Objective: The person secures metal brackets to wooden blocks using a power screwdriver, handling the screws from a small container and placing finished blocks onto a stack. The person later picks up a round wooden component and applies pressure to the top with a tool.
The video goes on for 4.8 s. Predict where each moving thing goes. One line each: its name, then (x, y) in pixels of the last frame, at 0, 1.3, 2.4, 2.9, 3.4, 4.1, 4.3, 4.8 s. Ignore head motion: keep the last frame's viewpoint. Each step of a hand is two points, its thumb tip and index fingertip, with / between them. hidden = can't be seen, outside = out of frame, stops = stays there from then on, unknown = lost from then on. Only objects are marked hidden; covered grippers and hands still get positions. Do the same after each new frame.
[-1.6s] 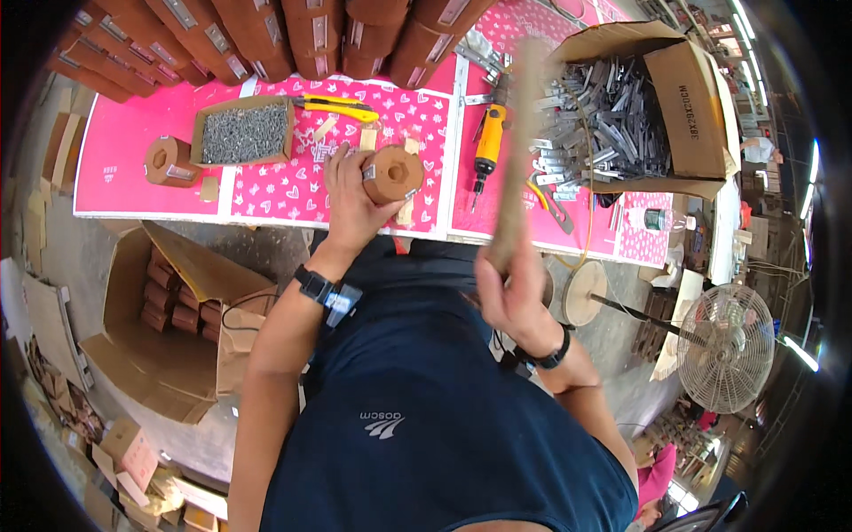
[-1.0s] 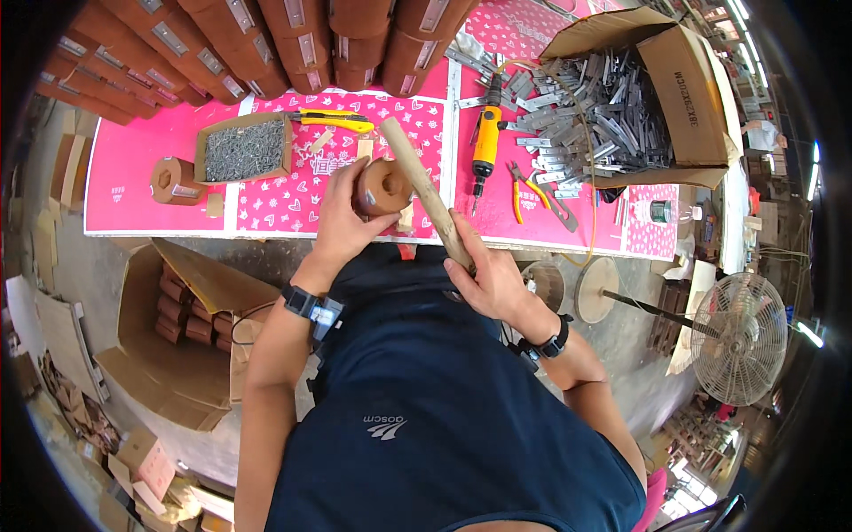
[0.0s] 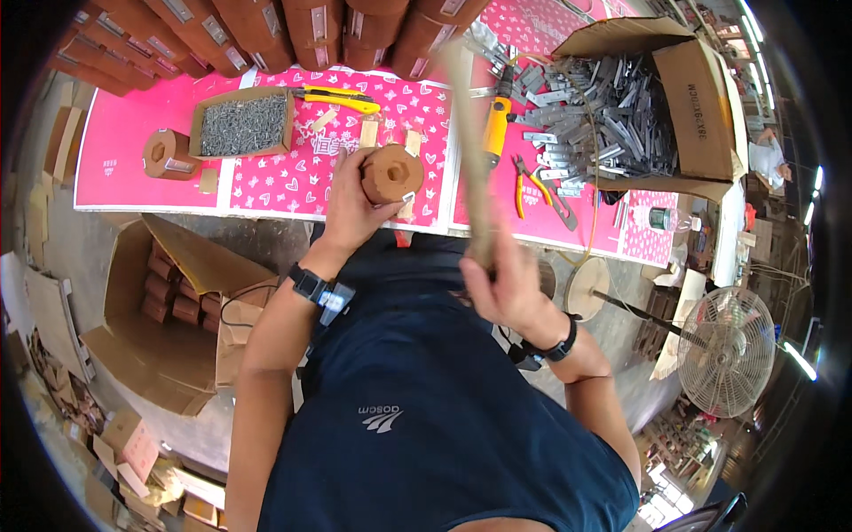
brown cylindrical wooden block: (391, 176) (385, 178) (381, 176) (383, 176) (383, 177) (390, 174) (391, 162) (377, 148)
hammer with wooden handle: (473, 173) (636, 233) (619, 216) stops
yellow power screwdriver: (497, 128) (497, 128) (497, 128) (499, 130) (525, 180) (546, 203) (552, 196) (546, 182)
left hand: (400, 197)/(373, 147) (391, 202)/(399, 187) (386, 204)/(353, 144) (398, 197)/(364, 142) (404, 198)/(363, 144) (403, 190)/(370, 144) (403, 187)/(376, 135) (394, 162)/(364, 122)
right hand: (463, 263)/(493, 198) (613, 232)/(634, 233) (492, 130)/(526, 122) (483, 135)/(494, 127) (531, 171)/(512, 140) (504, 185)/(538, 158) (507, 184)/(535, 153) (503, 169)/(524, 154)

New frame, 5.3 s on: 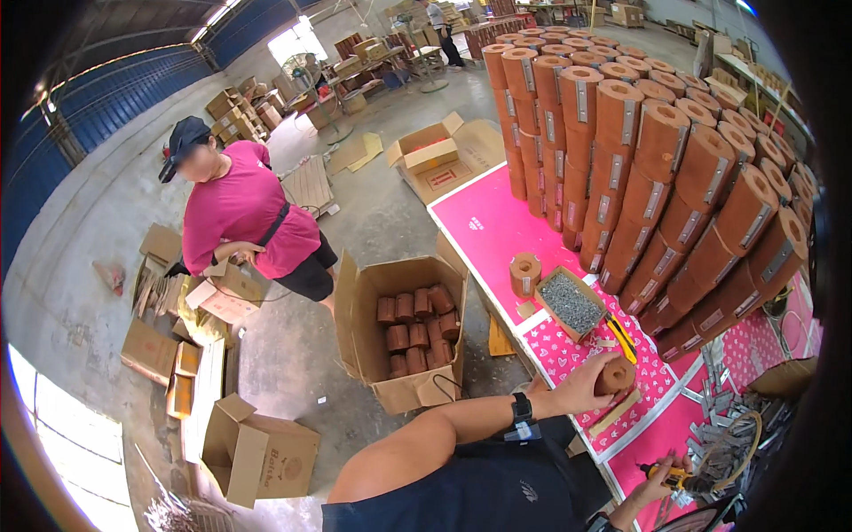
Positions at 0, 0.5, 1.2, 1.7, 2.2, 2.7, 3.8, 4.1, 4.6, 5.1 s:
brown cylindrical wooden block: (615, 376) (619, 396) (614, 397) (608, 397) (606, 395) (612, 397) (616, 394) (617, 394) (616, 394) (628, 396)
yellow power screwdriver: (675, 477) (679, 481) (681, 472) (663, 474) (671, 469) (673, 460) (679, 459) (679, 457) (680, 459) (682, 469)
left hand: (610, 395)/(619, 351) (624, 390)/(623, 365) (617, 394)/(626, 363) (607, 400)/(615, 382) (601, 411)/(612, 365) (606, 413)/(614, 369) (610, 411)/(617, 366) (611, 411)/(618, 366) (611, 411)/(618, 366) (620, 412)/(628, 367)
right hand: (670, 455)/(684, 453) (667, 458)/(683, 456) (673, 448)/(686, 446) (645, 459)/(666, 453) (650, 446)/(667, 450) (660, 442)/(670, 440) (661, 445)/(658, 458) (666, 440)/(677, 439) (663, 444)/(662, 453) (668, 443)/(673, 448)

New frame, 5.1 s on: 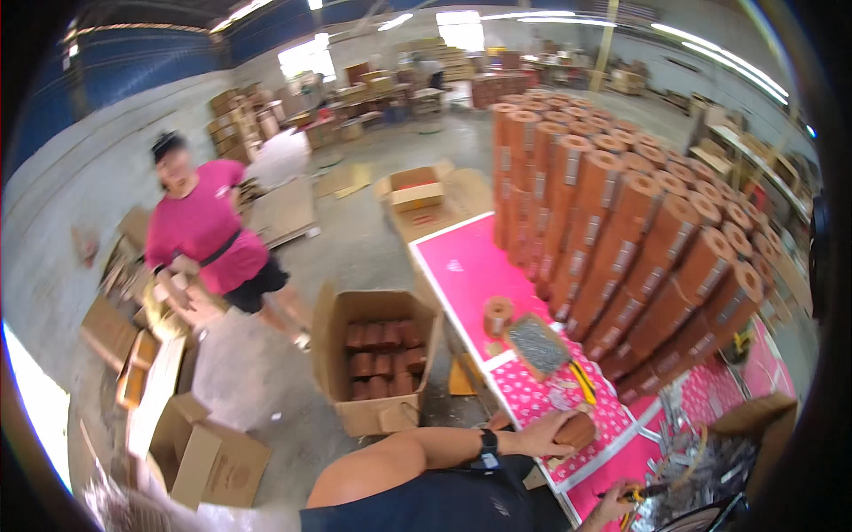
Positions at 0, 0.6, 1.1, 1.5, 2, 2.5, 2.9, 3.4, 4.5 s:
brown cylindrical wooden block: (575, 431) (542, 428) (558, 431) (563, 431) (561, 433) (560, 432) hidden hidden (547, 438)
yellow power screwdriver: (636, 493) (592, 475) (625, 493) (627, 496) (627, 498) (594, 508) (591, 528) (608, 531) (610, 521)
flat metal bracket: (648, 435) (648, 435) (648, 435) (648, 435) (648, 435) (643, 430) (638, 426) (632, 420) (573, 416)
left hand: (568, 446)/(575, 406) (543, 440)/(554, 405) (554, 446)/(559, 407) (558, 446)/(564, 407) (555, 447)/(557, 410) (557, 440)/(571, 404) (627, 441)/(637, 433) (624, 429)/(635, 414) (575, 415)/(584, 403)
right hand: (620, 473)/(624, 477) (583, 466)/(596, 468) (607, 479)/(624, 475) (612, 480)/(624, 478) (612, 481)/(623, 479) (573, 490)/(575, 489) (585, 501)/(599, 506) (595, 506)/(605, 509) (599, 495)/(613, 501)

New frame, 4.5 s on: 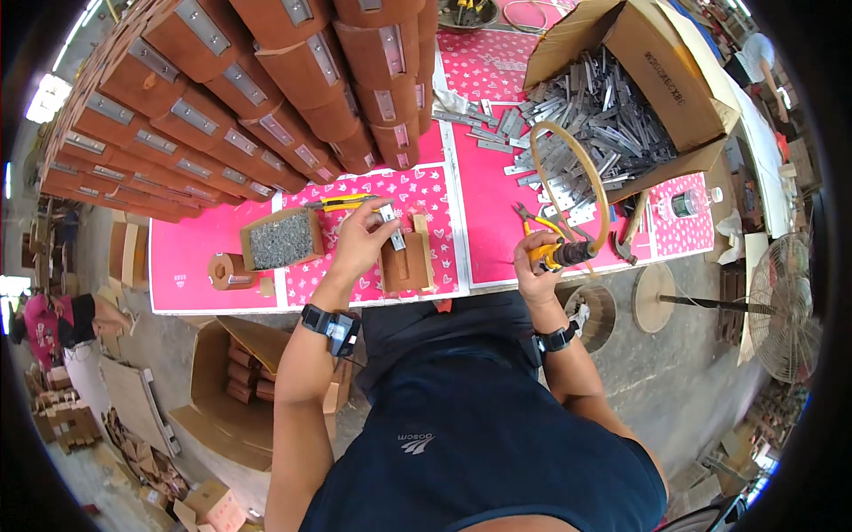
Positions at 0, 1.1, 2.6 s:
flat metal bracket: (393, 227) (400, 259) (397, 258)
left hand: (397, 219)/(391, 199) (410, 294)/(400, 228) (402, 258)/(385, 228)

